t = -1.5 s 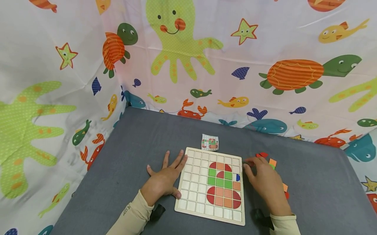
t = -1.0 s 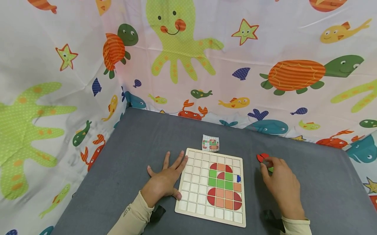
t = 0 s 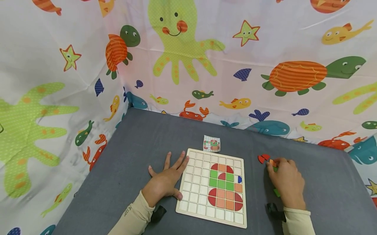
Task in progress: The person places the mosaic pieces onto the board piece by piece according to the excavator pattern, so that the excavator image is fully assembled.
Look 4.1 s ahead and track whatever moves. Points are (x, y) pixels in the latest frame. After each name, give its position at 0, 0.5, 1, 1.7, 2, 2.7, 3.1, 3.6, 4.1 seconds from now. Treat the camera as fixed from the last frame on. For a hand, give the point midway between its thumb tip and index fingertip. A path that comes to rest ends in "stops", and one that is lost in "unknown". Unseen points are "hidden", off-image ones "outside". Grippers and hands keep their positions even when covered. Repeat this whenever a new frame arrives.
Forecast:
orange square tile: (272, 162) (270, 162) (263, 160) (225, 164) (214, 167) (206, 172) stops
right hand: (272, 164) (269, 162) (262, 159) (223, 163) (212, 166) (204, 172) (205, 172) (205, 173) (217, 166)

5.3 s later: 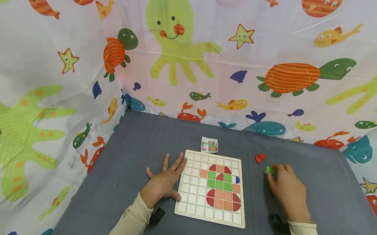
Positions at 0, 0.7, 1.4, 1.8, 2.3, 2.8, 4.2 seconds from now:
green square tile: (270, 170) (264, 171) (255, 170) (234, 164) (205, 167) (197, 170) (196, 171)
right hand: (269, 170) (265, 171) (251, 168) (231, 163) (204, 168) (195, 171) (194, 172)

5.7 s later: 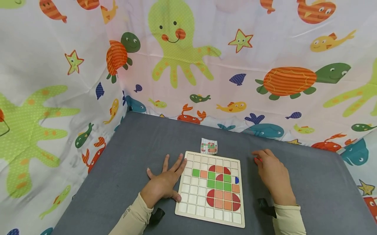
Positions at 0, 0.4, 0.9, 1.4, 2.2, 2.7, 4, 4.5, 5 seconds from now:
red quarter-circle tile: hidden (257, 161) (256, 160) (251, 160) (201, 165) (191, 169) (189, 171) stops
right hand: (255, 157) (258, 160) (255, 160) (250, 161) (203, 165) (193, 168) (192, 173) (194, 169) (214, 166)

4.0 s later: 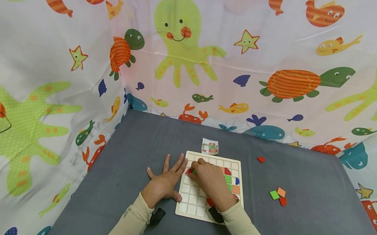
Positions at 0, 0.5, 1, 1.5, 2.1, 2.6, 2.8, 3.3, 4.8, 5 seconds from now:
green square tile: (274, 195) (274, 195) (274, 195) (274, 195) (274, 195) (273, 194) (274, 195) (272, 194) (210, 175) (200, 177)
right hand: (193, 173) (195, 170) (215, 166) (241, 170) (270, 184) (275, 194) (273, 195) (270, 194) (211, 176) (202, 178)

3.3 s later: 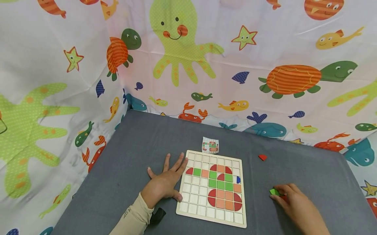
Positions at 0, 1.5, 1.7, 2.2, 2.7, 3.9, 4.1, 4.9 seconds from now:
green square tile: (274, 192) (210, 174) (200, 176) (191, 178) stops
right hand: (272, 192) (212, 174) (202, 177) (194, 178) (191, 179) (190, 180) (190, 179) (224, 173)

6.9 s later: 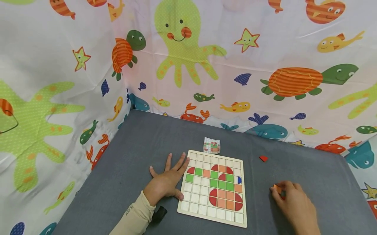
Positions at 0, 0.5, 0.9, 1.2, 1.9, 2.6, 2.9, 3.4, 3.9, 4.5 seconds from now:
orange square tile: (276, 188) (260, 182) (246, 178) (233, 175) (200, 178) (190, 185) stops
right hand: (275, 186) (258, 181) (244, 177) (232, 174) (200, 179) (190, 187) (189, 188) (188, 188) (187, 187) (213, 173)

